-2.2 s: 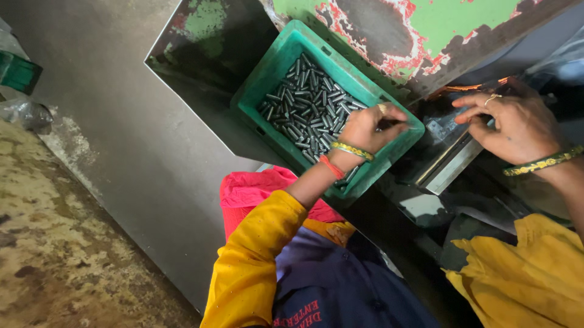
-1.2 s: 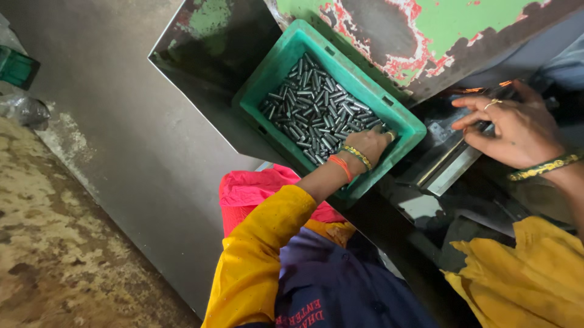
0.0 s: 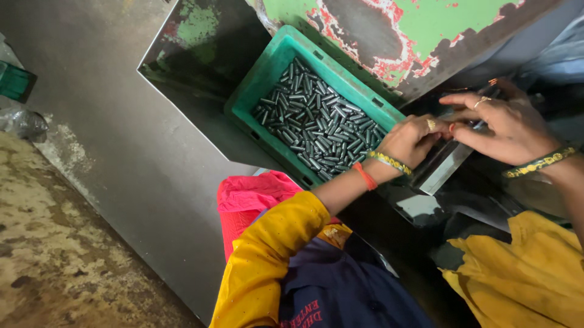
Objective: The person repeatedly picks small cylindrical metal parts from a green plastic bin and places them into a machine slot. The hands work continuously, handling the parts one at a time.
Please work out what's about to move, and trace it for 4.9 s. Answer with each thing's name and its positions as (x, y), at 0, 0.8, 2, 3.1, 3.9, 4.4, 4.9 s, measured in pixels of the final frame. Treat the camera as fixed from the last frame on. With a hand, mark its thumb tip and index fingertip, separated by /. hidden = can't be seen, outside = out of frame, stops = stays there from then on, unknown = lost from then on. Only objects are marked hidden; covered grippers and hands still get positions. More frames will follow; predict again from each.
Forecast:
left hand: (444, 135)/(456, 126) (359, 141)/(358, 122) (330, 143)/(331, 135) (434, 142)/(451, 127) (367, 137)/(368, 126) (446, 141)/(454, 130) (354, 122)/(356, 119)
right hand: (457, 132)/(449, 102) (462, 127)/(452, 100) (462, 134)/(448, 108) (456, 145)/(446, 109) (462, 125)/(452, 106) (463, 121)/(451, 98) (460, 133)/(457, 127)

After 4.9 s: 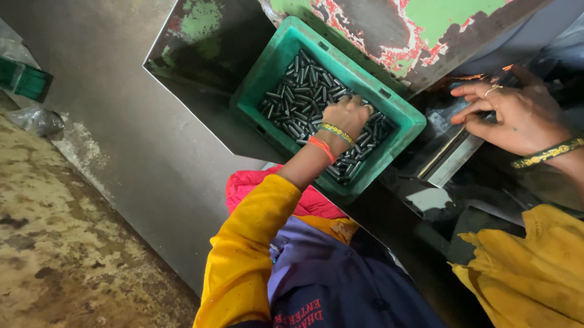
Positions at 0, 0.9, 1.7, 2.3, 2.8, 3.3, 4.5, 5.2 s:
left hand: (361, 116)/(363, 114) (457, 139)/(461, 129) (362, 134)/(359, 135) (453, 145)/(455, 134) (357, 122)/(366, 117) (396, 133)/(398, 116) (364, 123)/(375, 117) (378, 134)/(381, 123)
right hand: (471, 126)/(467, 119) (472, 110)/(461, 88) (475, 125)/(471, 122) (472, 111)/(460, 88) (475, 129)/(469, 119) (472, 127)/(468, 119) (467, 140)/(456, 118) (473, 123)/(461, 111)

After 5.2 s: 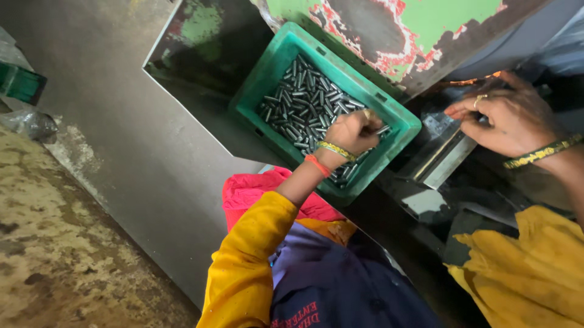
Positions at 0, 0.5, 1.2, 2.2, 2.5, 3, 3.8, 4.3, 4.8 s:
left hand: (372, 136)/(375, 125) (444, 133)/(457, 118) (361, 140)/(364, 131) (355, 139)/(359, 130) (345, 142)/(352, 130) (360, 135)/(360, 127) (369, 125)/(373, 123) (363, 131)/(366, 124) (381, 139)/(379, 126)
right hand: (464, 125)/(452, 113) (455, 130)/(448, 105) (461, 132)/(448, 109) (457, 133)/(442, 102) (464, 131)/(450, 105) (466, 127)/(454, 104) (459, 136)/(449, 104) (463, 128)/(456, 124) (467, 120)/(453, 102)

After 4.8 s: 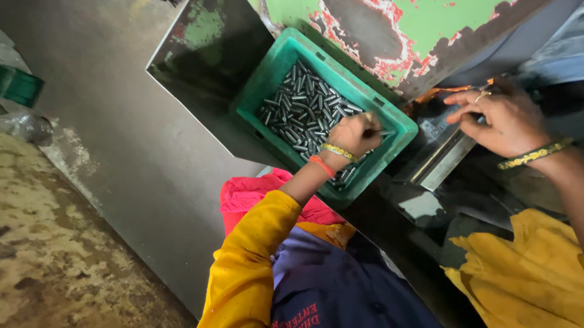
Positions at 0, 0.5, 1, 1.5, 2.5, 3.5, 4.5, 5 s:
left hand: (380, 139)/(377, 127) (428, 130)/(440, 119) (366, 136)/(369, 133) (424, 141)/(422, 132) (364, 127)/(370, 118) (352, 132)/(357, 125) (359, 133)/(362, 131) (412, 145)/(416, 131)
right hand: (463, 121)/(449, 103) (446, 139)/(440, 105) (454, 134)/(439, 117) (462, 122)/(449, 110) (457, 129)/(442, 109) (465, 120)/(448, 107) (455, 135)/(441, 113) (461, 127)/(451, 125)

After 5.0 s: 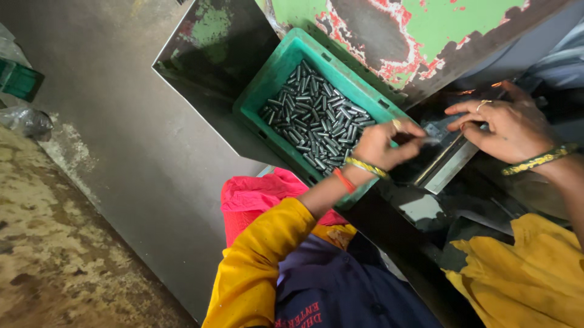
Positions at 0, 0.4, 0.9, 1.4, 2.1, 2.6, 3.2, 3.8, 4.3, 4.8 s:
left hand: (417, 146)/(421, 133) (438, 150)/(448, 136) (340, 148)/(335, 131) (366, 133)/(364, 124) (419, 138)/(429, 124) (344, 121)/(341, 115) (444, 156)/(444, 145) (345, 120)/(344, 117) (406, 141)/(410, 132) (425, 142)/(431, 129)
right hand: (466, 129)/(455, 127) (448, 143)/(438, 116) (460, 136)/(448, 115) (466, 129)/(453, 113) (453, 142)/(444, 113) (462, 133)/(455, 134) (461, 125)/(446, 107) (454, 140)/(444, 117) (466, 130)/(452, 113) (449, 149)/(450, 137)

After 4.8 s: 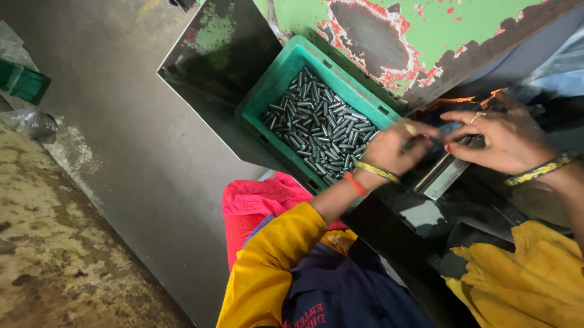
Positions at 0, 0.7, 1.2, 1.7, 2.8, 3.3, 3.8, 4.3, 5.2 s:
left hand: (427, 144)/(434, 131) (365, 126)/(370, 117) (446, 153)/(452, 146) (436, 129)/(437, 107) (423, 147)/(421, 134) (407, 133)/(411, 126) (367, 142)/(369, 129) (440, 166)/(441, 154) (360, 143)/(361, 143)
right hand: (451, 151)/(453, 139) (460, 143)/(453, 133) (466, 132)/(459, 127) (452, 150)/(446, 125) (469, 132)/(457, 117) (457, 148)/(451, 131) (460, 140)/(450, 124) (471, 130)/(462, 129) (464, 142)/(459, 137)

